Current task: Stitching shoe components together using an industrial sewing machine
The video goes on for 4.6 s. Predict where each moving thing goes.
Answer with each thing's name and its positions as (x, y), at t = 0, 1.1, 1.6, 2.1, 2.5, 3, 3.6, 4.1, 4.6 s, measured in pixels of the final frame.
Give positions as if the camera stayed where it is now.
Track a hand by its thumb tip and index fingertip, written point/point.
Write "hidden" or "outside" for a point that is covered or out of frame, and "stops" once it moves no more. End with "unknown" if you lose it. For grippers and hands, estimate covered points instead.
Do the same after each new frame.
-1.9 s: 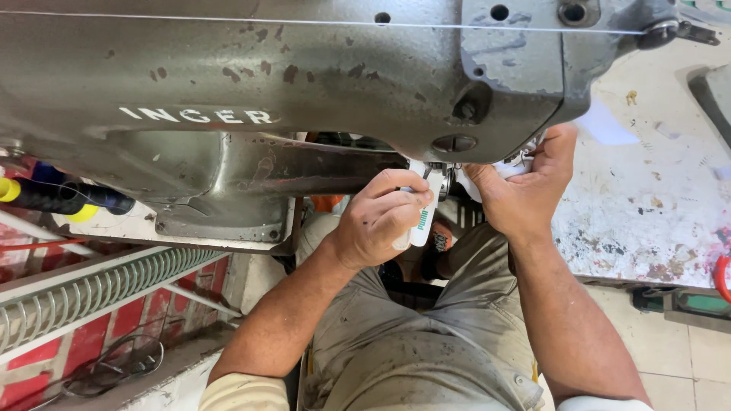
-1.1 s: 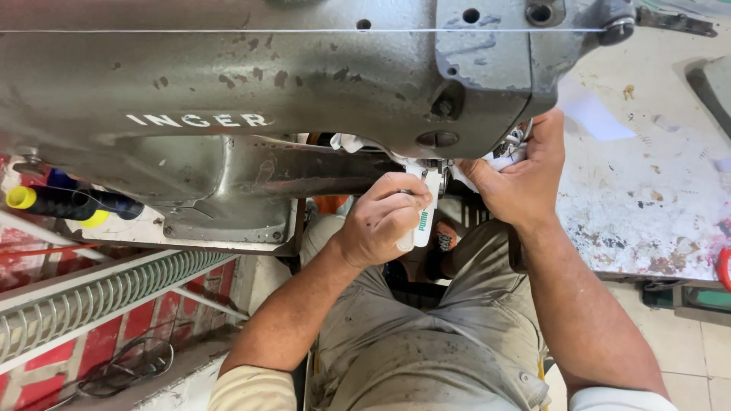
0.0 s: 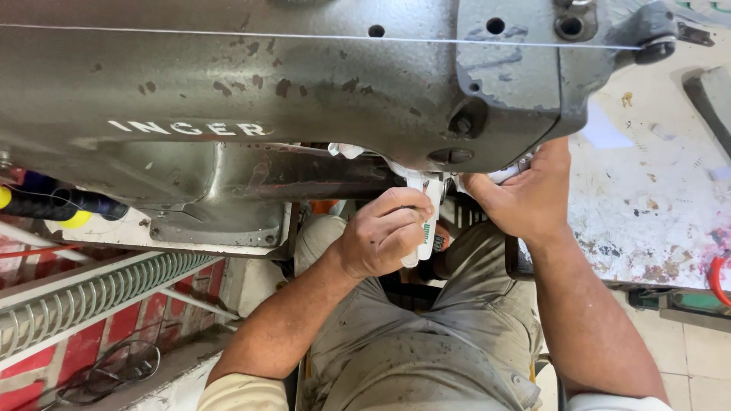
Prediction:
right hand: (465, 159)/(505, 124) (480, 158)/(500, 135) (480, 158)/(491, 137) (481, 164)/(487, 142) (475, 162)/(489, 145) (477, 163)/(497, 139) (467, 166)/(495, 144) (432, 214)/(431, 204) (443, 210)/(442, 204)

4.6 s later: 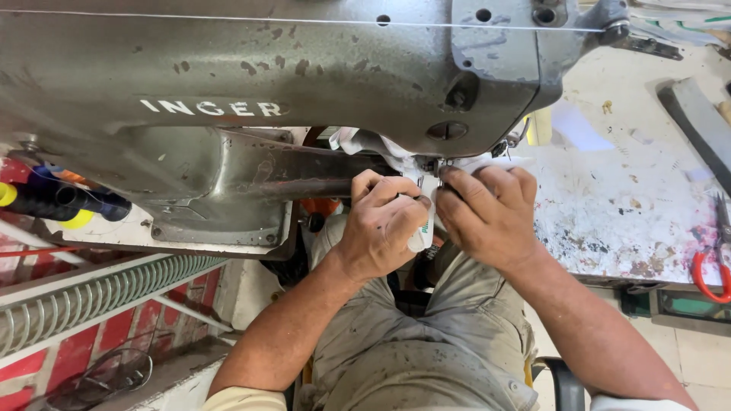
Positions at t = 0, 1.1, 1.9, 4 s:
right hand: (442, 201)/(440, 195) (457, 178)/(460, 171) (441, 210)/(438, 192) (441, 213)/(431, 196)

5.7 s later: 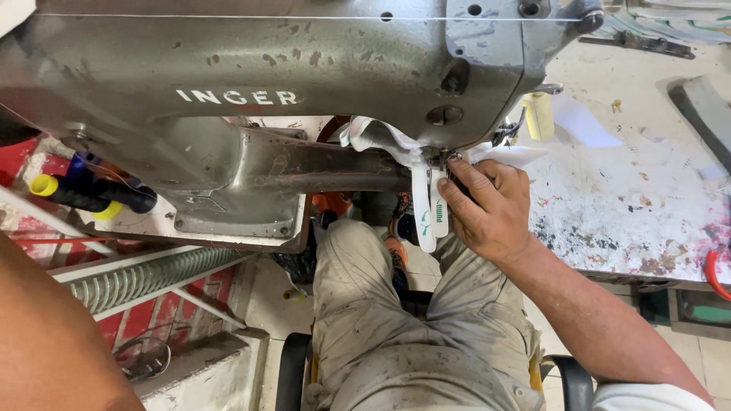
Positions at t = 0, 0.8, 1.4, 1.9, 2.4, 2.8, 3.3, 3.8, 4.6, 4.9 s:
right hand: (452, 200)/(440, 185) (452, 195)/(441, 186) (452, 194)/(442, 187) (452, 190)/(443, 181) (458, 183)/(459, 174) (473, 173)/(474, 169) (464, 179)/(466, 180) (447, 191)/(447, 187) (444, 190)/(443, 195) (442, 191)/(443, 197)

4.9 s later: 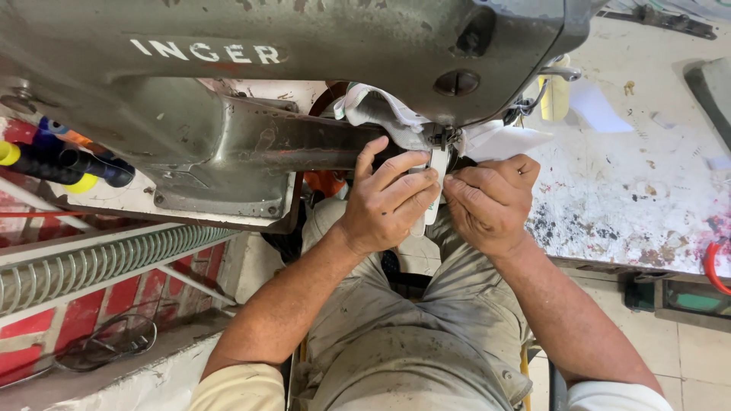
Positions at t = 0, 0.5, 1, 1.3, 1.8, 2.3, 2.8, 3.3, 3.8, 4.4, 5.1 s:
white shoe upper with Puma tabs: (423, 143) (424, 143) (431, 141) (429, 141) (428, 141) (432, 135) (430, 134) (427, 131) (430, 136) (429, 132) (431, 130)
left hand: (437, 189)/(440, 190) (438, 188)/(441, 189) (430, 182)/(435, 186) (433, 184)/(436, 186) (434, 183)/(434, 185) (436, 174)/(437, 176) (435, 164)/(439, 169) (420, 170)/(433, 166) (424, 170)/(437, 173) (429, 168)/(437, 170) (436, 165)/(440, 169)
right hand: (444, 180)/(444, 186) (472, 153)/(519, 130) (471, 141)/(527, 111) (473, 143)/(529, 112) (474, 143)/(527, 111) (470, 132)/(507, 118) (471, 128)/(502, 115) (460, 132)/(498, 115) (450, 174)/(446, 161) (451, 173)/(445, 160) (450, 174)/(451, 151)

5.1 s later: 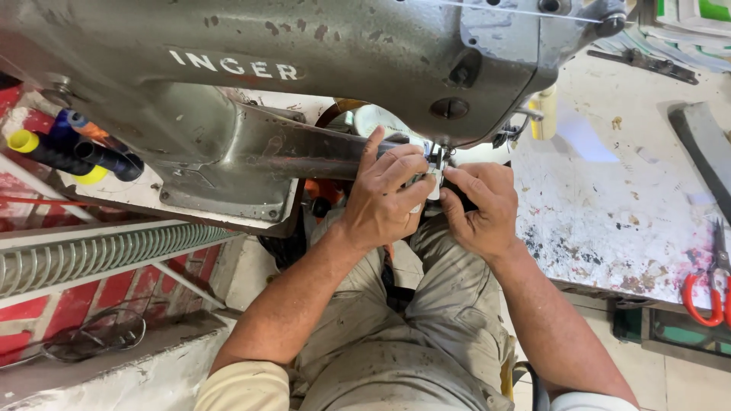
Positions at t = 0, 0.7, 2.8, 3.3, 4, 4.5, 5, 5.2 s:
white shoe upper with Puma tabs: (427, 148) (427, 147) (430, 158) (445, 156) (471, 149) stops
long white fabric strip: (576, 130) (576, 130) (576, 130) (576, 130) (576, 130) (560, 35) (706, 145) (699, 196)
right hand: (441, 190)/(443, 169) (440, 190)/(442, 169) (439, 186)/(430, 176) (442, 194)/(440, 183) (591, 178)/(609, 164) (536, 83)/(565, 57) (683, 176)/(683, 155) (670, 242)/(674, 207)

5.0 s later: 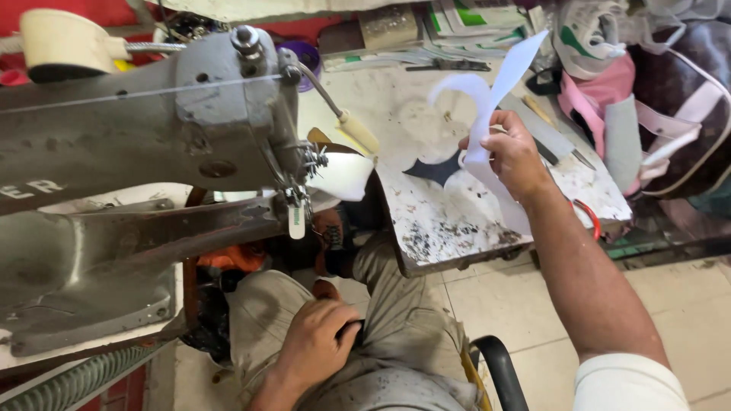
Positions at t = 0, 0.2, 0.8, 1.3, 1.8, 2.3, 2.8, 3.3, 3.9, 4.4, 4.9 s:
long white fabric strip: (482, 120) (487, 161) (441, 250) (461, 198) (460, 190) (455, 196) (458, 200) (459, 201) (442, 186) (411, 201) (411, 201)
red-handled scissors: (583, 215) (583, 215) (583, 215) (583, 215) (556, 203) (582, 212) (447, 300) (444, 283) (457, 283) (483, 211) (445, 229)
small white fabric piece: hidden hidden hidden hidden hidden hidden hidden hidden (400, 258) (312, 284) (296, 282)
left hand: (357, 323)/(357, 318) (405, 293)/(407, 285) (418, 237)/(413, 235) (406, 227)/(402, 208) (401, 232)/(412, 226) (389, 255)/(416, 233) (396, 261)/(415, 236) (403, 263)/(424, 235) (397, 263)/(419, 220) (317, 289)/(316, 293) (293, 296)/(301, 303)
right hand: (485, 146)/(481, 130) (494, 201)/(488, 172) (484, 265)/(459, 253) (479, 195)/(459, 177) (552, 222)/(553, 217) (580, 236)/(583, 211) (445, 330)/(435, 294) (436, 298)/(434, 286) (446, 300)/(457, 287) (485, 217)/(499, 191) (317, 275)/(314, 243)

